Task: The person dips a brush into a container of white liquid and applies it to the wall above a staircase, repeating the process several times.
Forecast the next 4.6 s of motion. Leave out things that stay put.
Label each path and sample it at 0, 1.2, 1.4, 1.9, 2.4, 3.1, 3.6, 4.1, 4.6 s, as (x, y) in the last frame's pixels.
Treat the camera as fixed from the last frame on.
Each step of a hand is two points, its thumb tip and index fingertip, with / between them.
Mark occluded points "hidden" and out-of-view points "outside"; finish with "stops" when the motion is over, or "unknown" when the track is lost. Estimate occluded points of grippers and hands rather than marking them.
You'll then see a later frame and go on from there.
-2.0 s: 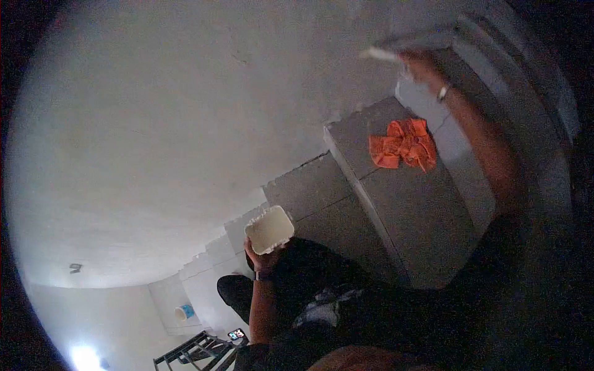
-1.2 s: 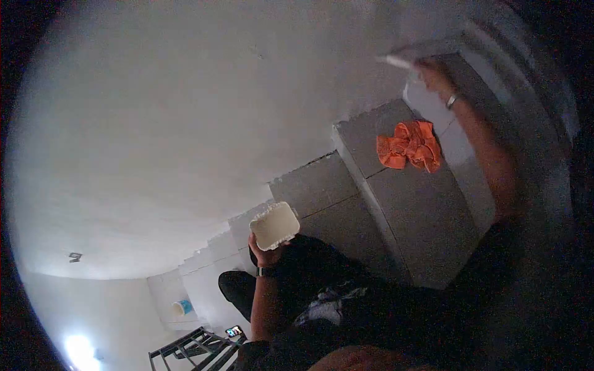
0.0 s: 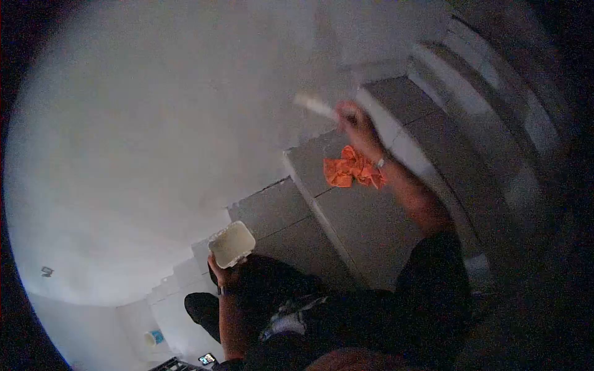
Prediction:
white rectangular paint container: (232, 244) (282, 207) (290, 197) (288, 196) (286, 206) (305, 194) (306, 182) (311, 174) (353, 110)
white paint-covered brush: (325, 110) (328, 179) (328, 178) (300, 187) (306, 194) (327, 180) (326, 167) (341, 163) (405, 72)
left hand: (210, 253)/(224, 241) (261, 216)/(271, 202) (269, 205)/(281, 193) (269, 200)/(280, 192) (266, 212)/(275, 202) (286, 197)/(292, 193) (284, 185)/(293, 180) (286, 178)/(298, 169) (326, 110)/(340, 102)
right hand: (340, 115)/(339, 112) (348, 190)/(342, 180) (347, 178)/(341, 170) (317, 185)/(307, 182) (329, 179)/(325, 180) (347, 179)/(342, 171) (344, 160)/(333, 159) (362, 158)/(360, 163) (429, 92)/(421, 89)

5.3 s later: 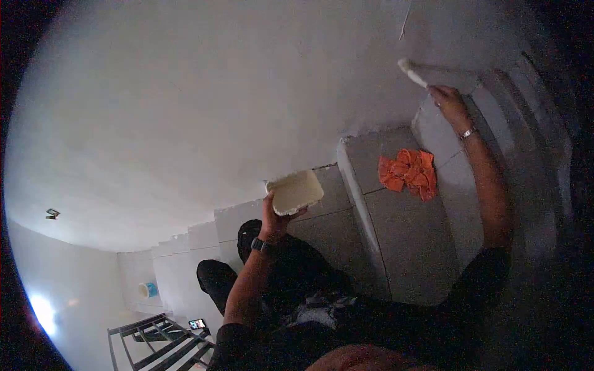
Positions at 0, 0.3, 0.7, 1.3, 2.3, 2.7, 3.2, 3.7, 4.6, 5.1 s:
white rectangular paint container: (294, 192) (293, 204) (294, 212) (291, 212) (294, 215) stops
white paint-covered brush: (418, 79) (428, 29) (410, 76) hidden (397, 102) (404, 80) (412, 52) (395, 99) (416, 58) (400, 95)
left hand: (273, 190)/(290, 184) (271, 205)/(285, 199) (271, 212)/(287, 206) (268, 213)/(286, 207) (271, 216)/(289, 209) stops
right hand: (432, 87)/(431, 90) (449, 40)/(448, 44) (420, 84)/(422, 85) (440, 16)/(438, 20) (408, 101)/(412, 109) (446, 26)/(444, 33) (423, 67)/(428, 70) (406, 101)/(409, 101) (426, 67)/(426, 70) (410, 101)/(414, 99)

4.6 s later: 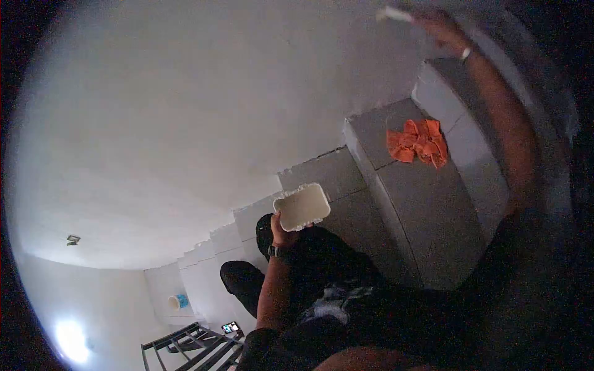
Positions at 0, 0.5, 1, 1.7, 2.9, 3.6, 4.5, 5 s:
white rectangular paint container: (302, 207) (302, 207) (302, 207) (303, 207) (299, 206) (297, 200) (297, 180) (296, 207)
white paint-covered brush: (402, 16) (395, 59) hidden hidden (305, 196) (327, 196) outside outside
right hand: (415, 23)/(417, 27) (406, 63)/(410, 62) unknown

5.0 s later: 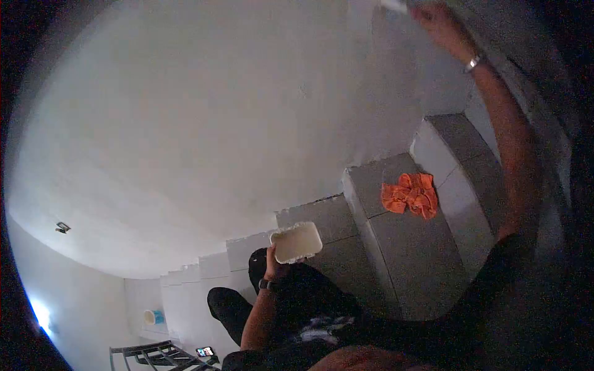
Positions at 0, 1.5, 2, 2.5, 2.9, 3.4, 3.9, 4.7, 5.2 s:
white paint-covered brush: (398, 6) (391, 36) (384, 10) (409, 2) (263, 4) (433, 15) (288, 201) (292, 248) (312, 247)
right hand: (413, 22)/(423, 30) (411, 43)/(414, 46) (401, 29)/(403, 29) (399, 12)/(388, 11) (289, 13)/(287, 14) (428, 29)/(419, 26) (309, 199)/(306, 190) (306, 246)/(298, 243) (327, 244)/(324, 242)

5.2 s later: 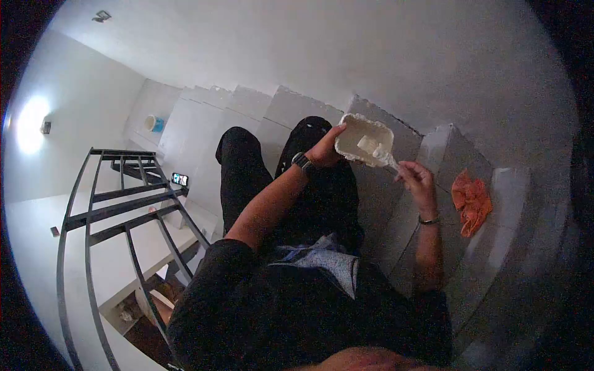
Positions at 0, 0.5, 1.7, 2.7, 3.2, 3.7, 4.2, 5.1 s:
white rectangular paint container: (364, 140) (365, 141) (454, 131) (492, 121) (376, 139) (371, 148) (367, 153) (370, 154)
white paint-covered brush: (386, 159) (391, 161) (485, 147) hidden hidden hidden hidden hidden
left hand: (346, 124)/(362, 127) (348, 126)/(361, 130) (441, 102)/(454, 116) (479, 106)/(488, 99) (354, 116)/(375, 127) (358, 127)/(367, 134) (354, 131)/(364, 139) (358, 133)/(369, 141)
right hand: (403, 171)/(400, 165) (403, 172)/(404, 165) (497, 181)/(494, 171) unknown

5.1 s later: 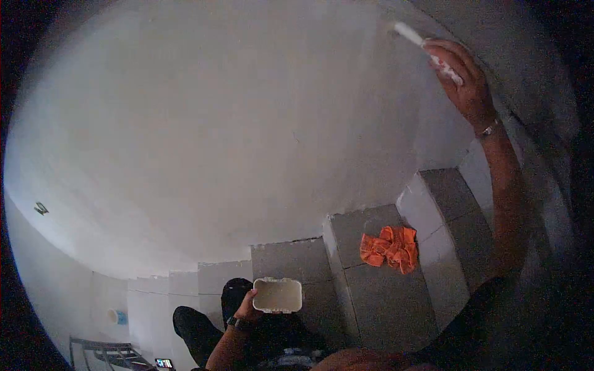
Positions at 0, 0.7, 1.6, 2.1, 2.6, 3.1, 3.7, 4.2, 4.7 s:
white rectangular paint container: (278, 296) (278, 295) (278, 296) (278, 296) hidden hidden hidden (229, 303) (232, 304)
white paint-covered brush: (423, 45) (427, 46) (387, 104) (424, 44) (394, 117) (371, 168) (370, 169) (411, 65) (448, 53)
right hand: (436, 67)/(431, 52) (439, 71)/(432, 57) (404, 125)/(399, 113) (436, 72)/(431, 61) (409, 140)/(404, 128) (388, 178)/(382, 171) (385, 174)/(376, 167) (429, 91)/(422, 77) (457, 83)/(451, 70)

